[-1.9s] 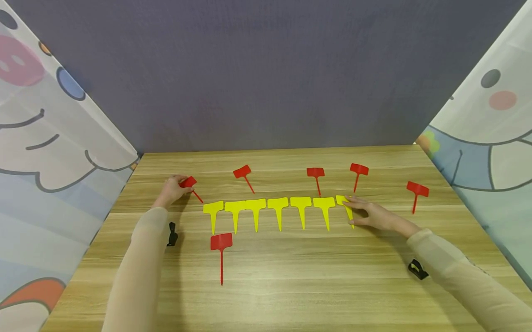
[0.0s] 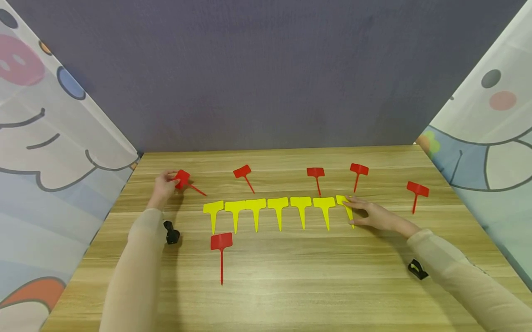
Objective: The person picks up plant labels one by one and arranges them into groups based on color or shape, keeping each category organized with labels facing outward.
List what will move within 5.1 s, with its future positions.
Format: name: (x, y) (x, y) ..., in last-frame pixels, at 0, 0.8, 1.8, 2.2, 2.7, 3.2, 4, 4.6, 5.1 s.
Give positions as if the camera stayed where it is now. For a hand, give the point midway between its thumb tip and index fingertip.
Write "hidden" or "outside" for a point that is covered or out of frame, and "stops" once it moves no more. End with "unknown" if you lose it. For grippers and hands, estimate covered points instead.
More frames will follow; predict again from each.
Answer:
red T-shaped plant label: (185, 182) (192, 178) (216, 191) (224, 200) (231, 210) (241, 224) (245, 237) (244, 242) (244, 244)
left hand: (171, 176) (181, 173) (208, 187) (217, 194) (226, 204) (237, 217) (244, 233) (243, 237) (245, 240)

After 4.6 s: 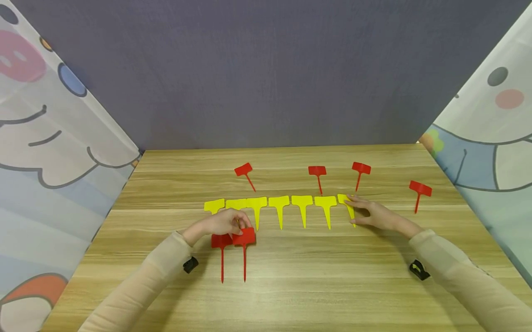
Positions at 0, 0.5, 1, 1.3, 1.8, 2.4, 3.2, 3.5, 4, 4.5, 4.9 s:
left hand: (243, 236) (245, 238) (246, 238) (245, 238) (247, 236) (248, 218) (245, 193) (244, 184) (243, 175) (243, 171) (242, 169)

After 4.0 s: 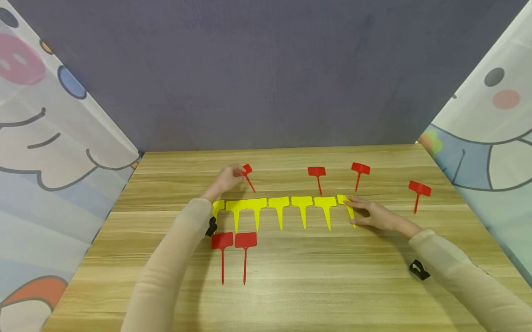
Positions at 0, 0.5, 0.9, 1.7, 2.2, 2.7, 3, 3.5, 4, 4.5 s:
left hand: (243, 176) (243, 173) (242, 171) (242, 171) (243, 172) (243, 173) (244, 173) (244, 171) (241, 165) (238, 162)

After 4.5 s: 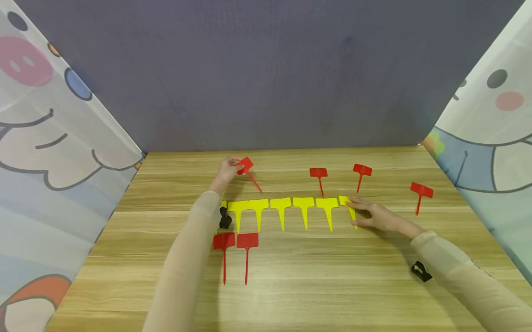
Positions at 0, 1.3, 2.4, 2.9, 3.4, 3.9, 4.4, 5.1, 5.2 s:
red T-shaped plant label: (246, 169) (261, 187) (268, 217) (270, 230) (272, 238) (272, 242) stops
left hand: (240, 163) (258, 182) (268, 214) (269, 226) (271, 234) (272, 239) stops

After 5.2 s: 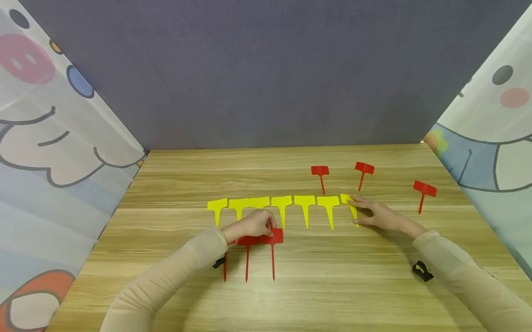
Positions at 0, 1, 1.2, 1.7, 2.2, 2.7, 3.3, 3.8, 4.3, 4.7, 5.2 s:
left hand: (273, 237) (273, 237) (274, 238) (272, 236) (257, 237) (240, 244) (230, 252) (228, 258) stops

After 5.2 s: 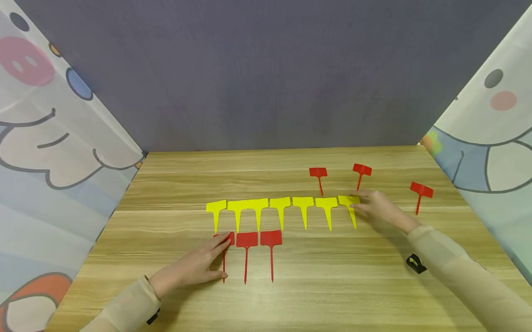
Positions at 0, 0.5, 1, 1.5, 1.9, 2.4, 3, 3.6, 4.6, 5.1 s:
right hand: (353, 201) (350, 187) (340, 179) (331, 172) (326, 170) (322, 170) stops

